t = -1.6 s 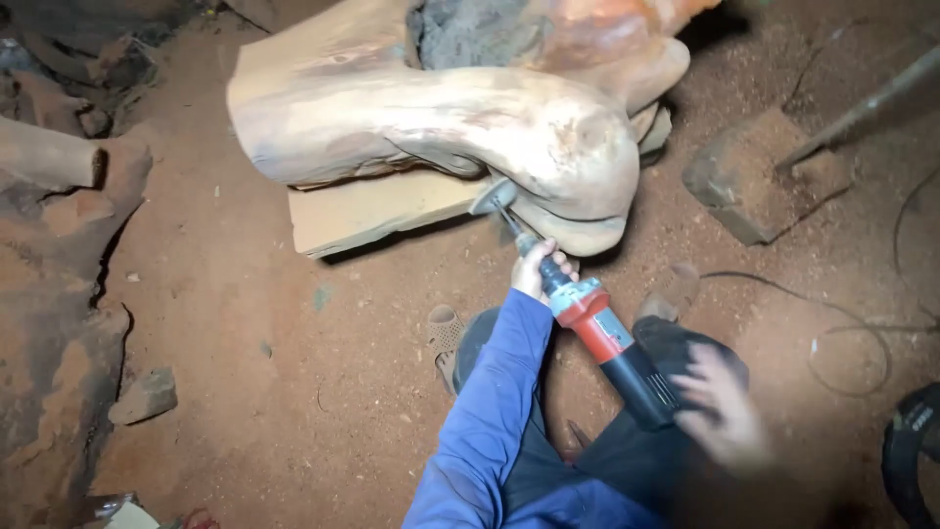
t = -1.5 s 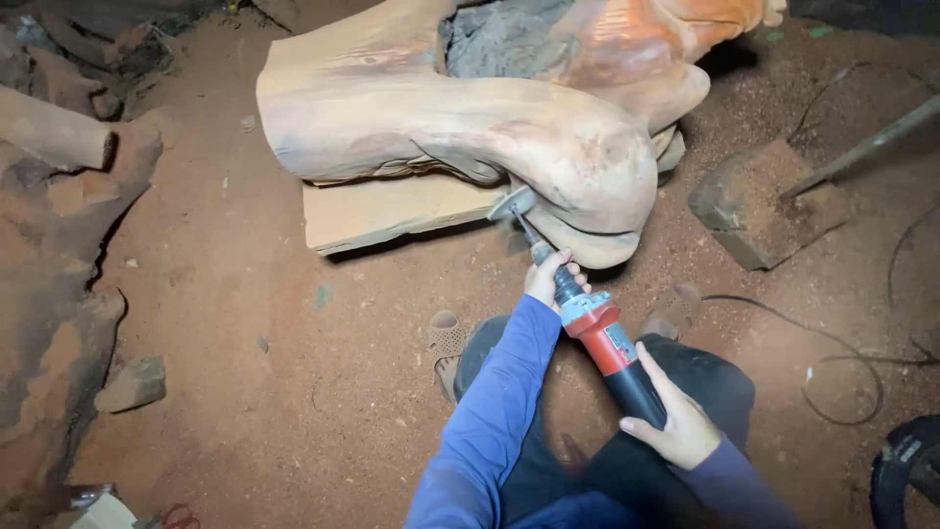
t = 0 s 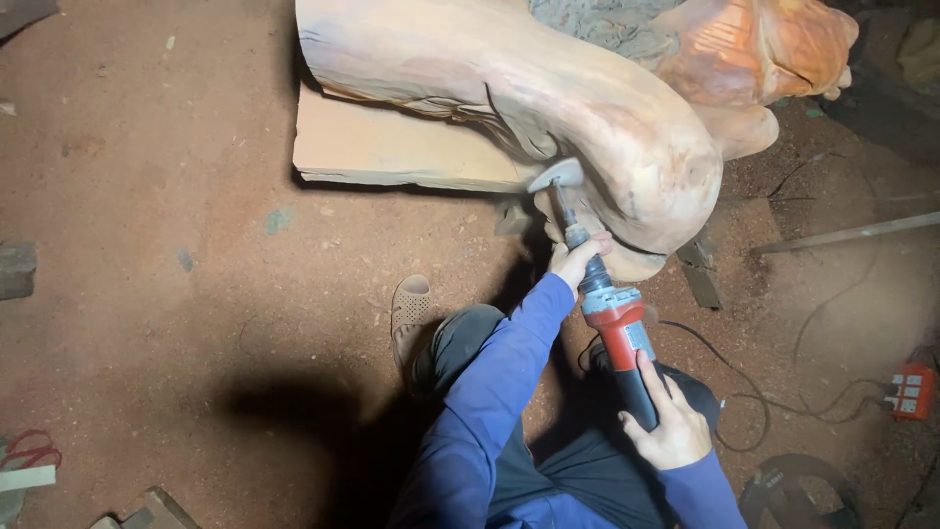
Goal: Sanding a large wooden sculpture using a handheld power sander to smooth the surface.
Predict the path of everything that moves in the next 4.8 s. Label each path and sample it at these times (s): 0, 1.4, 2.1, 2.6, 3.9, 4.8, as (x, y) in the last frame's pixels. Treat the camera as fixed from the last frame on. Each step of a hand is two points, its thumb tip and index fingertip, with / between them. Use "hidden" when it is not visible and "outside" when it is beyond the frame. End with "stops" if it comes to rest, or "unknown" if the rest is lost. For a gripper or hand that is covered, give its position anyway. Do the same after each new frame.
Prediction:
red and black power sander: (615, 314) (606, 314) (603, 312) (603, 311) (611, 325) (653, 374)
left hand: (603, 242)/(606, 234) (586, 248)/(589, 249) (585, 248)/(588, 250) (598, 248)/(590, 254) (593, 258)/(597, 257) (645, 300)/(648, 299)
right hand: (627, 422)/(644, 352) (627, 425)/(636, 349) (625, 423)/(634, 348) (613, 415)/(631, 345) (632, 441)/(642, 363) (660, 493)/(684, 422)

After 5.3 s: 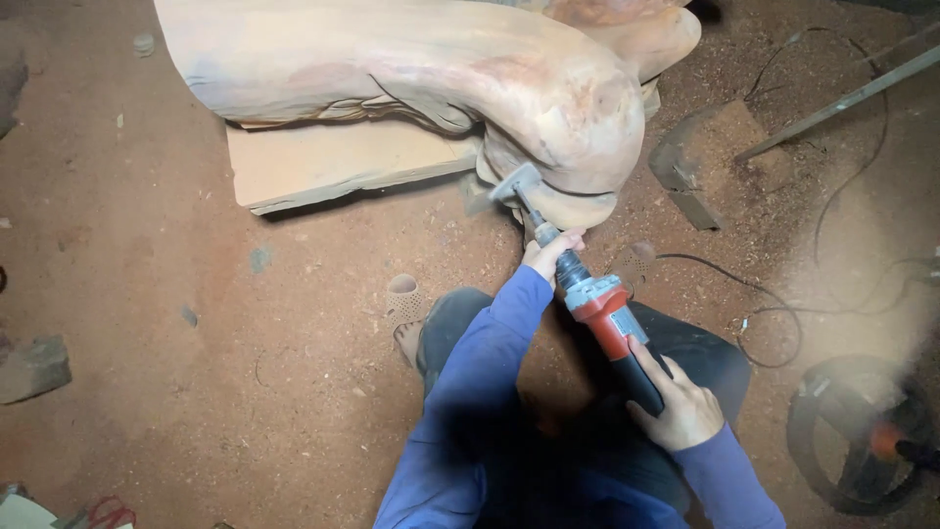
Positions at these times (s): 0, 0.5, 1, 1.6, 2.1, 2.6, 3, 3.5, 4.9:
red and black power sander: (599, 303) (601, 310) (602, 274) (593, 289) (595, 290) (588, 283) (594, 283) (586, 279) (598, 297)
left hand: (574, 240)/(582, 230) (581, 247)/(574, 229) (566, 214)/(561, 221) (591, 229)/(560, 227) (600, 231)/(580, 225) (592, 229)/(576, 223) (596, 231)/(574, 223) (579, 222)/(566, 219) (583, 231)/(577, 218)
right hand: (638, 412)/(639, 340) (628, 410)/(637, 348) (656, 370)/(647, 299) (612, 355)/(624, 312) (612, 348)/(606, 311) (598, 339)/(611, 299) (604, 340)/(615, 300) (609, 340)/(616, 300) (618, 366)/(633, 302)

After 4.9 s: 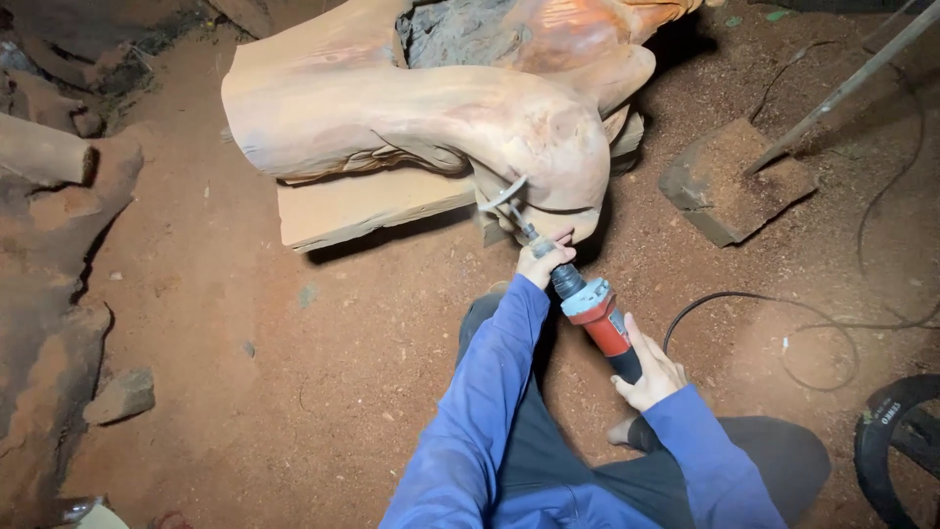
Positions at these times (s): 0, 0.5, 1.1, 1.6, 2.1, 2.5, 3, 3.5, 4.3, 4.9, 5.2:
red and black power sander: (590, 309) (586, 302) (594, 309) (596, 312) (613, 324) (613, 323) (600, 303) (607, 296) (596, 297) (557, 272) (557, 273)
left hand: (571, 247)/(568, 238) (567, 243)/(561, 226) (571, 255)/(572, 238) (572, 254)/(567, 227) (599, 260)/(593, 252) (598, 260)/(597, 266) (584, 247)/(574, 248) (597, 250)/(585, 246) (583, 241)/(576, 241) (536, 211)/(536, 214) (528, 216)/(533, 206)
right hand: (615, 377)/(627, 314) (615, 378)/(622, 312) (627, 388)/(637, 319) (629, 392)/(635, 320) (633, 410)/(651, 341) (642, 406)/(657, 339) (625, 365)/(634, 305) (623, 349)/(632, 300) (620, 358)/(629, 303) (584, 350)/(600, 287) (591, 356)/(596, 276)

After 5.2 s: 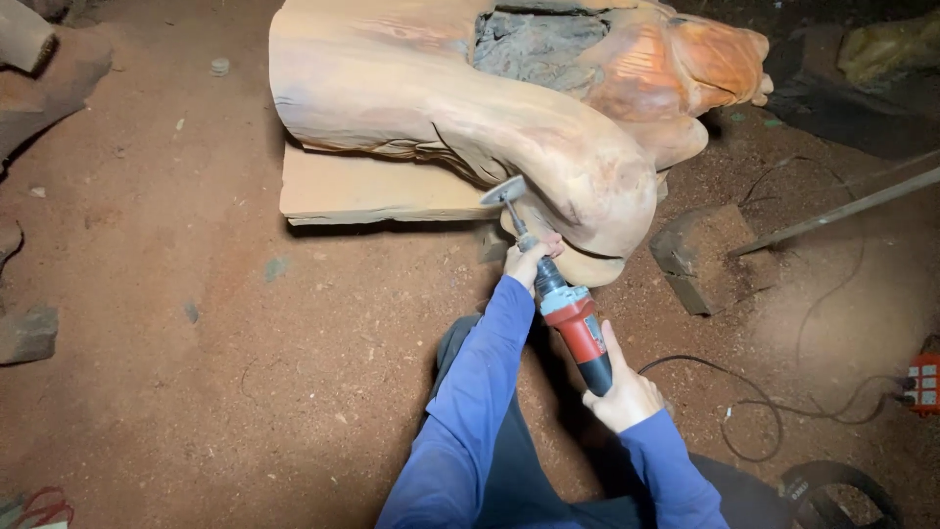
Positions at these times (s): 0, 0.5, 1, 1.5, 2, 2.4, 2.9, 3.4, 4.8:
red and black power sander: (568, 310) (562, 301) (571, 304) (567, 294) (574, 297) (569, 291) (556, 281) (550, 280) (534, 270)
left hand: (548, 246)/(552, 237) (544, 237)/(546, 236) (546, 241)/(563, 231) (542, 232)/(555, 232) (545, 233)/(559, 228) (541, 232)/(552, 228) (528, 224)/(539, 213) (519, 219)/(530, 208) (505, 210)/(512, 199)
right hand: (594, 400)/(612, 323) (583, 392)/(607, 317) (599, 403)/(594, 335) (602, 389)/(595, 324) (605, 391)/(597, 324) (602, 383)/(596, 315) (595, 374)/(584, 306) (586, 368)/(573, 301) (574, 362)/(560, 291)

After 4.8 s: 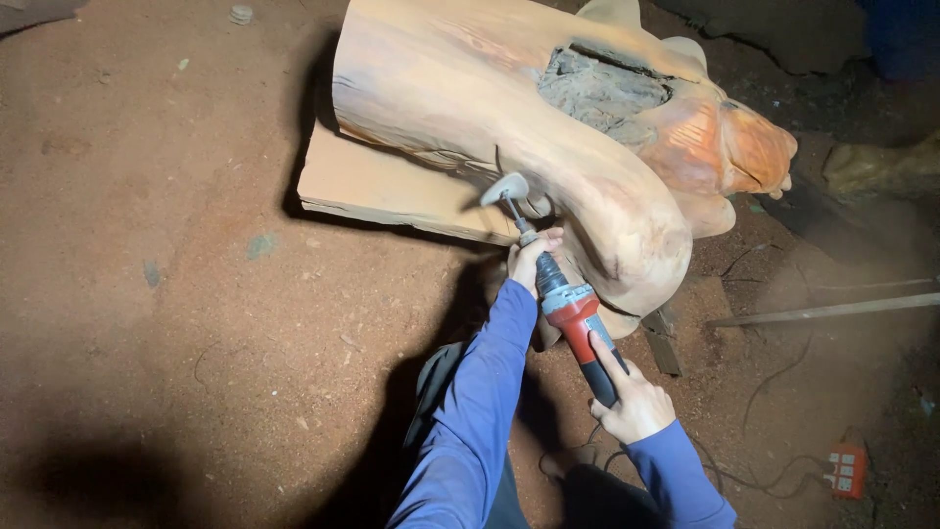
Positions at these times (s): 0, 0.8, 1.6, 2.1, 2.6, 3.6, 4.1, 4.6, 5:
red and black power sander: (571, 310) (576, 308) (567, 298) (565, 293) (566, 289) (571, 301) (579, 313) stops
left hand: (553, 244)/(559, 233) (554, 238)/(561, 222) (546, 235)/(556, 224) (539, 228)/(548, 218) (544, 219)/(552, 197) (550, 232)/(560, 210) (561, 244)/(569, 235) (561, 248)/(571, 230) (554, 250)/(563, 236)
right hand: (598, 410)/(596, 337) (598, 405)/(599, 337) (600, 397)/(594, 323) (601, 393)/(591, 317) (593, 395)/(594, 317) (599, 406)/(601, 327) (603, 420)/(609, 341) stops

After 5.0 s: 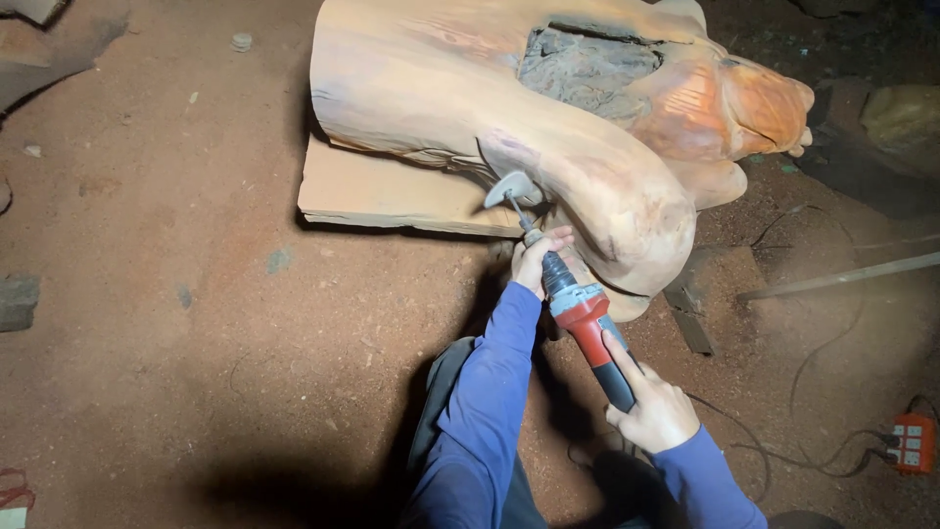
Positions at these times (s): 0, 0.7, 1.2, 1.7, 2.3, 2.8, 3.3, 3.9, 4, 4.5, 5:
red and black power sander: (580, 310) (577, 308) (578, 309) (564, 298) (579, 310) (605, 339) (610, 344) (609, 343) (605, 339) (613, 349) (600, 334)
left hand: (555, 246)/(564, 230) (554, 244)/(565, 231) (554, 246)/(567, 229) (540, 228)/(547, 231) (561, 244)/(580, 240) (589, 269)/(600, 267) (598, 276)/(616, 274) (590, 272)/(610, 275) (588, 271)/(602, 279) (595, 277)/(615, 278) (582, 264)/(597, 268)
right hand: (616, 417)/(611, 336) (610, 413)/(607, 334) (609, 414)/(607, 336) (597, 400)/(595, 319) (613, 418)/(630, 346) (626, 444)/(647, 380) (631, 453)/(654, 388) (632, 452)/(651, 385) (632, 452)/(650, 383) (638, 457)/(656, 389) (629, 447)/(643, 377)

